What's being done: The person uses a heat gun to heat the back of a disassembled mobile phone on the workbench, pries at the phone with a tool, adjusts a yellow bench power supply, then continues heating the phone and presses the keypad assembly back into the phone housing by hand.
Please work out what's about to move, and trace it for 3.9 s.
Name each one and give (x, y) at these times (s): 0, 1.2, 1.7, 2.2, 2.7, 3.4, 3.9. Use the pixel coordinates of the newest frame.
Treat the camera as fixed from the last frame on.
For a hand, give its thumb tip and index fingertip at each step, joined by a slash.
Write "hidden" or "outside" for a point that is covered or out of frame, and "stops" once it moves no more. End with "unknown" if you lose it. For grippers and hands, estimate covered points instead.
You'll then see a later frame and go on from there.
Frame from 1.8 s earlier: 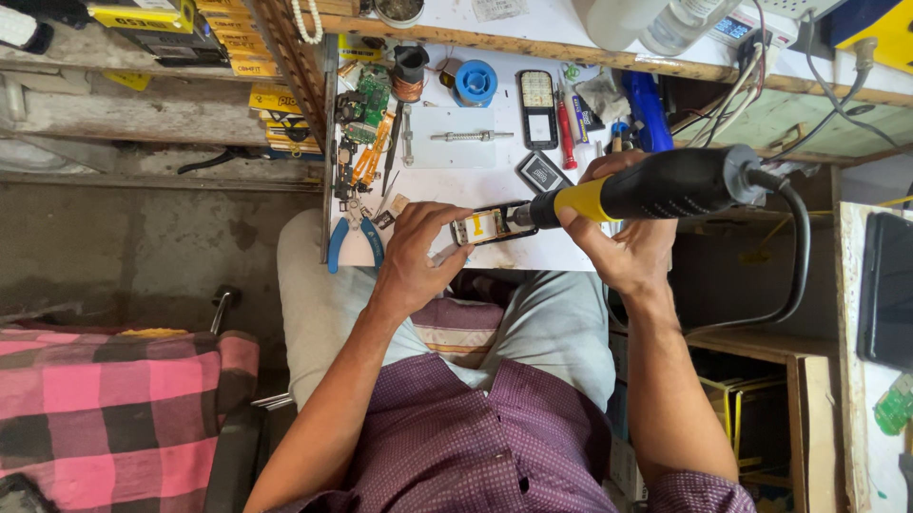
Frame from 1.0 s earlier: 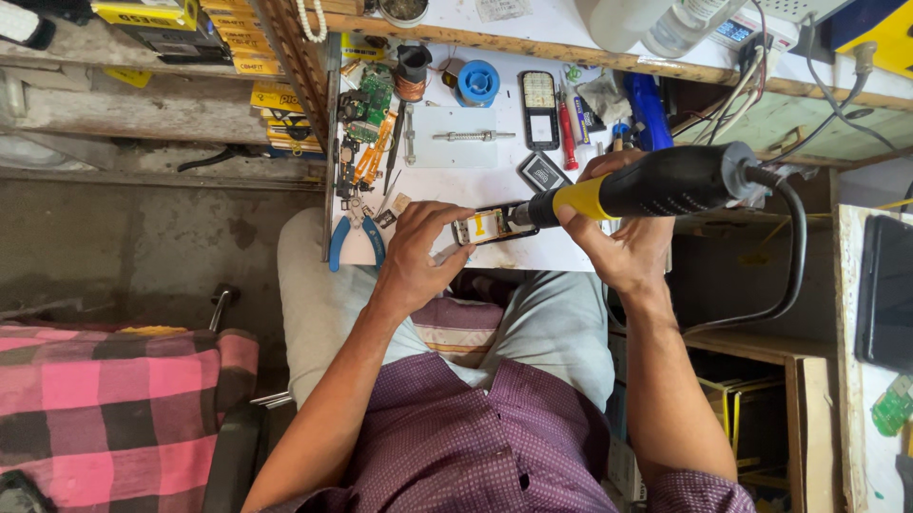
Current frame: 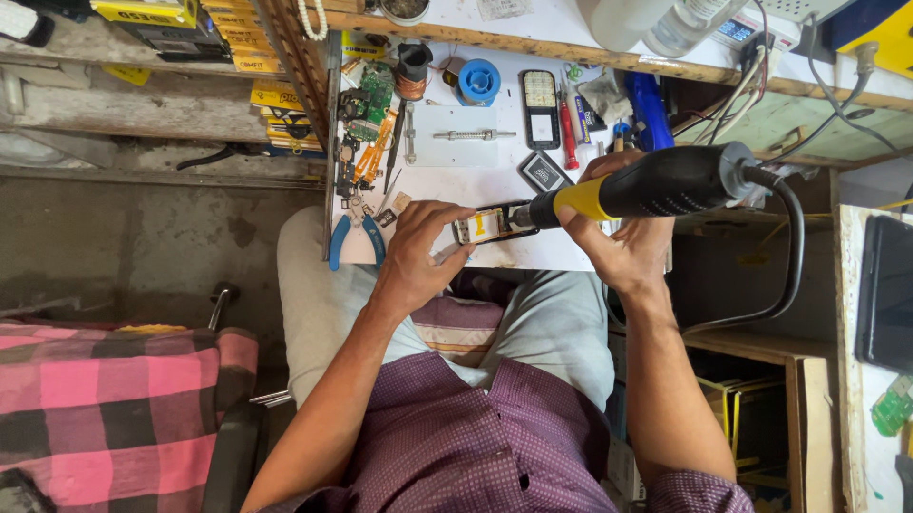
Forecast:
black and yellow heat gun: (625, 191) (776, 286) (756, 287) (754, 289) (789, 293) (763, 280) (810, 290)
small phone LCD screen with flex ribbon: (478, 225) (442, 191) (441, 186) (440, 192) (432, 194) (436, 193) (431, 200)
left hand: (469, 250)/(467, 212) (444, 212)/(436, 195) (411, 203)/(418, 201) (422, 206)/(424, 200) (418, 209)/(419, 204) (416, 213)/(413, 205) (422, 225)/(420, 216)
right hand: (563, 211)/(592, 181) (735, 273)/(786, 257) (715, 275)/(756, 262) (713, 276)/(755, 268) (750, 288)/(777, 266) (729, 275)/(773, 255) (799, 304)/(840, 262)

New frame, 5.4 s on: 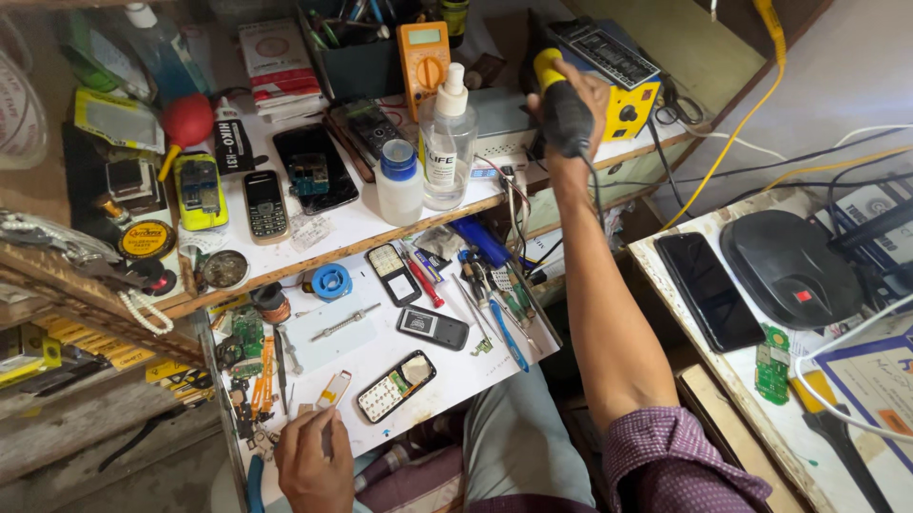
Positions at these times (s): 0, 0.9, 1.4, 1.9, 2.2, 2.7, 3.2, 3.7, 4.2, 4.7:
black and yellow heat gun: (559, 97) (555, 119) (555, 120) (551, 121) (550, 118) (547, 97) (549, 107) stops
right hand: (531, 98)/(558, 59) (538, 188)/(550, 164) (557, 191)/(583, 185) (546, 180)/(584, 155) (531, 177)/(573, 134) (538, 152)/(560, 105) (575, 159)/(596, 124) (619, 125)/(659, 79) (604, 126)/(647, 75) (647, 148)/(655, 136)

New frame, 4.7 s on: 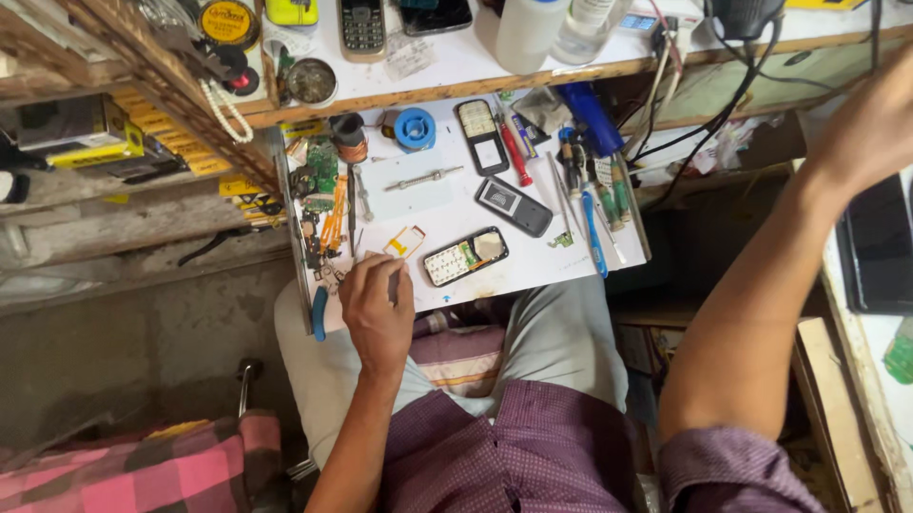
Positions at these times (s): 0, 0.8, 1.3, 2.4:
left hand: (404, 270)/(397, 261) (442, 291)/(427, 256) (444, 296)/(421, 247) (465, 284)/(428, 258)
right hand: (868, 32)/(894, 13) (523, 275)/(520, 260) (514, 269)/(510, 252) (467, 273)/(476, 259)

